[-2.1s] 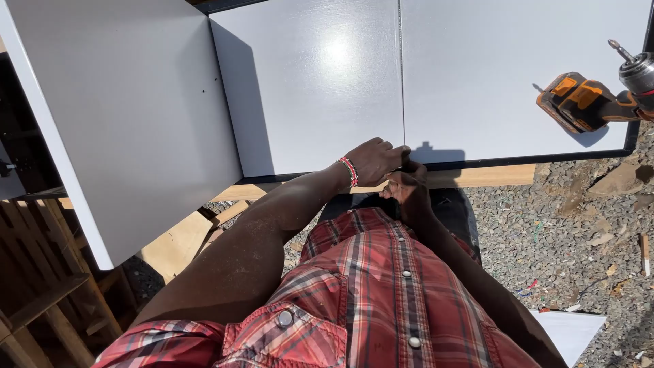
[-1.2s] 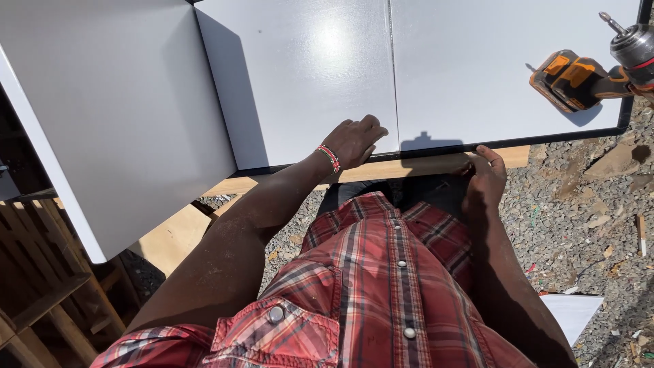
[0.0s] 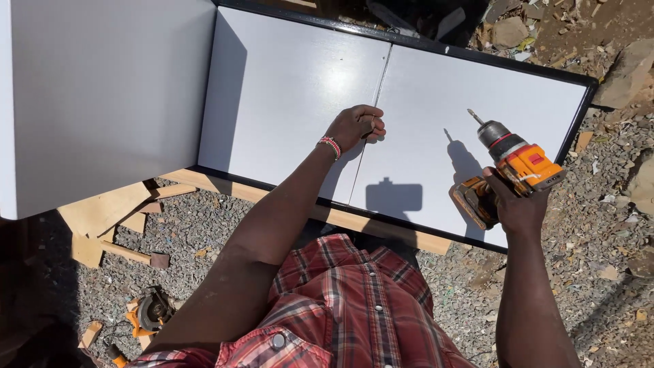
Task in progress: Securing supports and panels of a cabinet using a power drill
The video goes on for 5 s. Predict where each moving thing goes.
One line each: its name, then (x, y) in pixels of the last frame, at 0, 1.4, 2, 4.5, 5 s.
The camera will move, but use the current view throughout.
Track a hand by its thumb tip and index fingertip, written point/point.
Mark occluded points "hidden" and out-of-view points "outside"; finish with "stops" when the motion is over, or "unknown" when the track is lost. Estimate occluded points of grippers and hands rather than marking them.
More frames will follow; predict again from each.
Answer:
orange cordless drill: (511, 172) (439, 31) (442, 40) (455, 154) (452, 150)
left hand: (369, 124)/(379, 117) (386, 52)/(392, 54) (384, 55)/(394, 56) unknown
right hand: (486, 181)/(495, 172) (420, 46)/(439, 63) (426, 55)/(443, 68) (432, 153)/(453, 134) (432, 152)/(457, 137)

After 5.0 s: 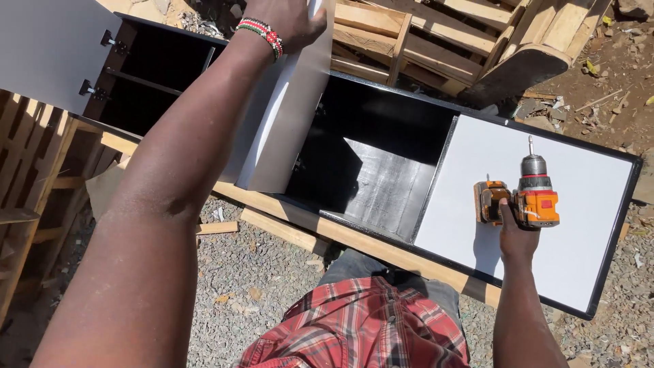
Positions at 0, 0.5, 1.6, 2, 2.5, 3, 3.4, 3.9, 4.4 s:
orange cordless drill: (521, 200) (524, 202) (524, 202) (524, 202) (524, 202) (523, 207) (524, 126) (512, 95) (498, 92)
white hinged cabinet door: hidden hidden (367, 137) (364, 136) (370, 133) (367, 157) (367, 158) (363, 152) (364, 151)
long metal screw: hidden hidden (427, 41) (428, 47) (464, 108) (464, 108) (464, 108) (457, 104) (454, 107)
right hand: (503, 200)/(523, 192) (432, 229)/(449, 230) (372, 195)/(405, 175) (367, 194)/(397, 177) (382, 202)/(402, 186) (496, 215)/(533, 222) (499, 123)/(512, 144) (493, 101)/(513, 118) (482, 100)/(498, 107)

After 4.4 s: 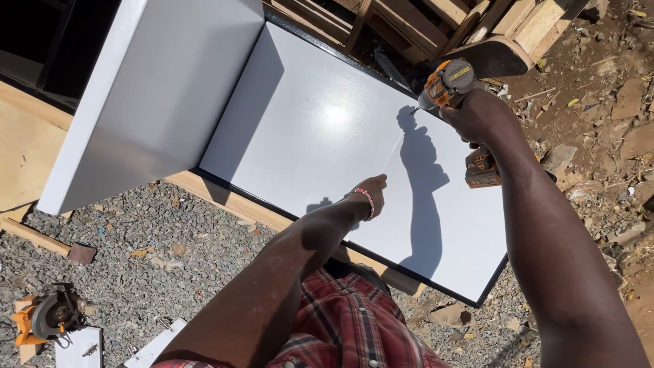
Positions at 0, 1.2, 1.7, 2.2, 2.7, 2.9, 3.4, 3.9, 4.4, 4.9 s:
orange cordless drill: (462, 107) (471, 186) (474, 263) (470, 267) (448, 268) (440, 272) (421, 282) (402, 291) (379, 289) (383, 232)
white hinged cabinet door: (309, 128) (308, 129) (314, 133) (250, 70) (186, 71) (182, 74) (151, 149) stops
long metal screw: (414, 111) (428, 132) (421, 196) (409, 193) (387, 202) (372, 200) (352, 210) (331, 215) (323, 238) (327, 219)
left hand: (369, 208)/(368, 208) (367, 209)/(367, 205) (387, 217)/(384, 201) (268, 171)/(264, 163) (117, 105)/(64, 14) (109, 110)/(13, 5) (41, 78)/outside (274, 227)/(275, 192) (322, 239)/(319, 235) (331, 215)/(320, 222)
right hand: (443, 110)/(456, 120) (456, 172)/(457, 194) (456, 252)/(452, 267) (450, 260)/(446, 271) (434, 264)/(435, 265) (426, 268)/(426, 260) (406, 276)/(406, 266) (390, 285)/(390, 273) (362, 289)/(366, 296) (370, 237)/(382, 247)

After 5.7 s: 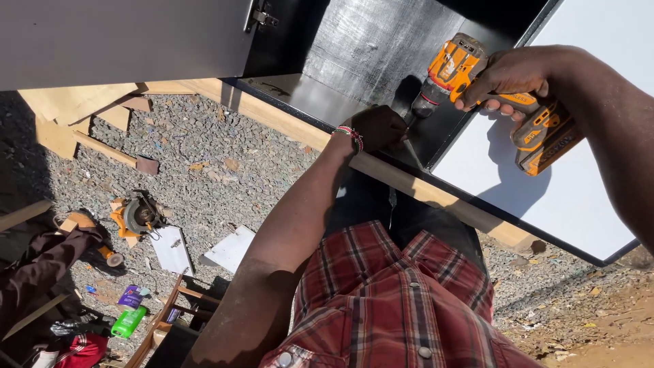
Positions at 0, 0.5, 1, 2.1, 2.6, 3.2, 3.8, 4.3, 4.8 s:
long metal screw: (404, 133) (401, 132) (400, 133) (406, 132) (404, 134) (392, 146) (391, 148) (395, 149) (399, 150)
left hand: (403, 137)/(392, 148) (402, 137)/(397, 150) (399, 138)/(397, 153) (392, 151)/(394, 154) (398, 145)/(397, 154) (365, 164)/(367, 189) (384, 168)/(377, 163) (385, 168)/(379, 165) (378, 174)/(375, 190)

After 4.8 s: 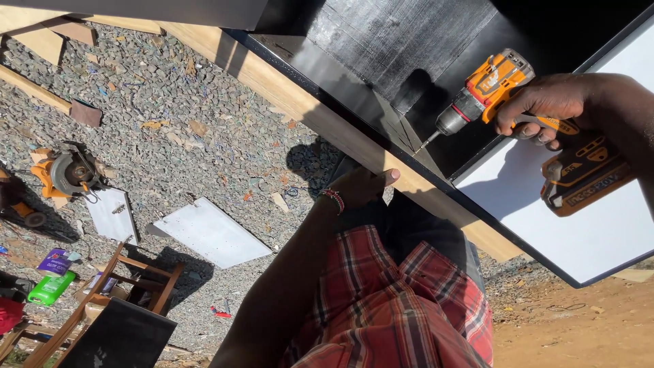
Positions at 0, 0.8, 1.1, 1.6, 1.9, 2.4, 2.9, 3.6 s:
orange cordless drill: (527, 117) (525, 134) (526, 137) (524, 128) (521, 130) (522, 129) (528, 125) (534, 123)
left hand: (401, 177)/(390, 191) (523, 60)/(523, 86) (523, 62)/(524, 85) (519, 55)/(521, 81) (519, 57)/(519, 83) (517, 55)/(522, 78) (514, 48)/(523, 74) (535, 36)/(530, 76)
right hand: (499, 128)/(514, 131) (491, 144)/(509, 139) (490, 145)/(507, 140) (492, 142)/(508, 135) (481, 141)/(492, 143) (477, 122)/(494, 140) (475, 124)/(499, 134) (480, 123)/(506, 134)

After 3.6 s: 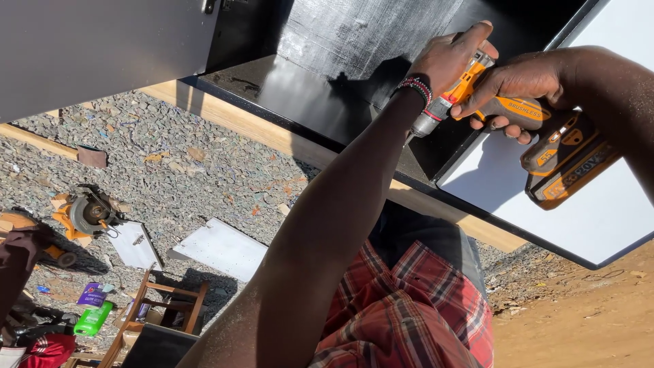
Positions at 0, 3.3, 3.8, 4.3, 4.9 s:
orange cordless drill: (507, 110) (517, 77) (538, 95) (540, 103) (532, 111)
left hand: (487, 22)/(496, 61) (471, 14)/outside (509, 15)/(508, 36) (507, 23)/(519, 48) (500, 31)/(513, 57)

